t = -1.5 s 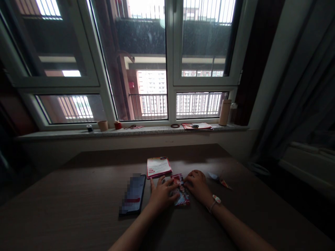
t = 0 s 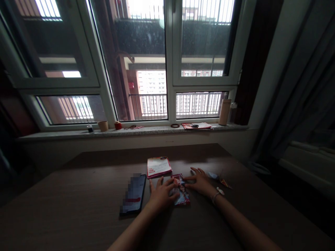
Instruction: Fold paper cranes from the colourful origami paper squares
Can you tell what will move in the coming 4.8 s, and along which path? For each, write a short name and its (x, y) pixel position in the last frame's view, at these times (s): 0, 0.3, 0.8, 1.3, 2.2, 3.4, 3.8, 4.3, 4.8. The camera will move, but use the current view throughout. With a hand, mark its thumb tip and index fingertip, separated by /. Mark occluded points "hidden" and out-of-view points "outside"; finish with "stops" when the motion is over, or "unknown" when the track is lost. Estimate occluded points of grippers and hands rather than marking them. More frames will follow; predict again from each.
right hand: (185, 185)/(185, 178) (186, 185)/(183, 174) (186, 181)/(183, 179) (185, 181)/(184, 181) (185, 186)/(181, 184) (186, 196)/(181, 183) (188, 201)/(182, 184) (188, 194)/(185, 188) (185, 188)/(185, 188)

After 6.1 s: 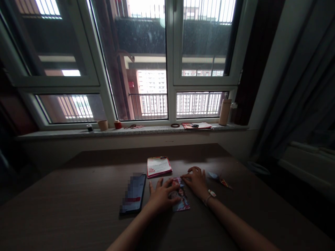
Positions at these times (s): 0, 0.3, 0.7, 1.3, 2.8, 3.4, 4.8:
colourful patterned origami sheet: (180, 194) (180, 194) (180, 194) (180, 193) (179, 189) (178, 184) (180, 185)
right hand: (183, 178)/(181, 177) (184, 179)/(182, 177) (183, 183)/(182, 180) (185, 192)/(182, 185) (188, 202)/(181, 185) (184, 194)/(182, 184) (183, 195)/(183, 183)

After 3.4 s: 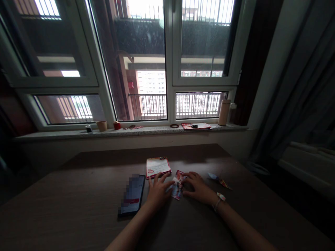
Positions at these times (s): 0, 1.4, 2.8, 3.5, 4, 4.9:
right hand: (184, 195)/(181, 185) (182, 196)/(183, 184) (186, 189)/(184, 188) (187, 180)/(184, 174) (186, 188)/(183, 183) (184, 195)/(182, 192)

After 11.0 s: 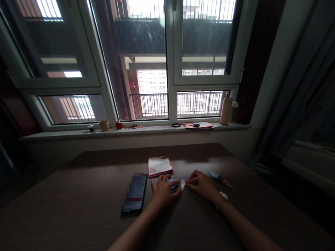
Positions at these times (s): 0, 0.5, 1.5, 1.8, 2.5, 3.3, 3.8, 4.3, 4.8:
right hand: (187, 184)/(186, 183) (187, 182)/(188, 184) (190, 180)/(190, 183) (192, 179)/(192, 183) (190, 177)/(191, 178) (188, 179)/(191, 179) (187, 184)/(190, 179) (186, 187)/(190, 180) (183, 189)/(189, 180)

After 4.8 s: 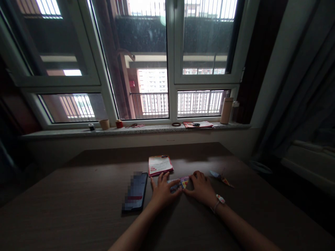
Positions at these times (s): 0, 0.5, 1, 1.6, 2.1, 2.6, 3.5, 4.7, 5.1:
right hand: (183, 188)/(189, 179) (188, 180)/(190, 178) (185, 187)/(190, 179) (188, 182)/(185, 178) (185, 189)/(183, 188) (187, 180)/(185, 179) (188, 175)/(186, 174) (184, 188)/(190, 179) (183, 190)/(191, 180)

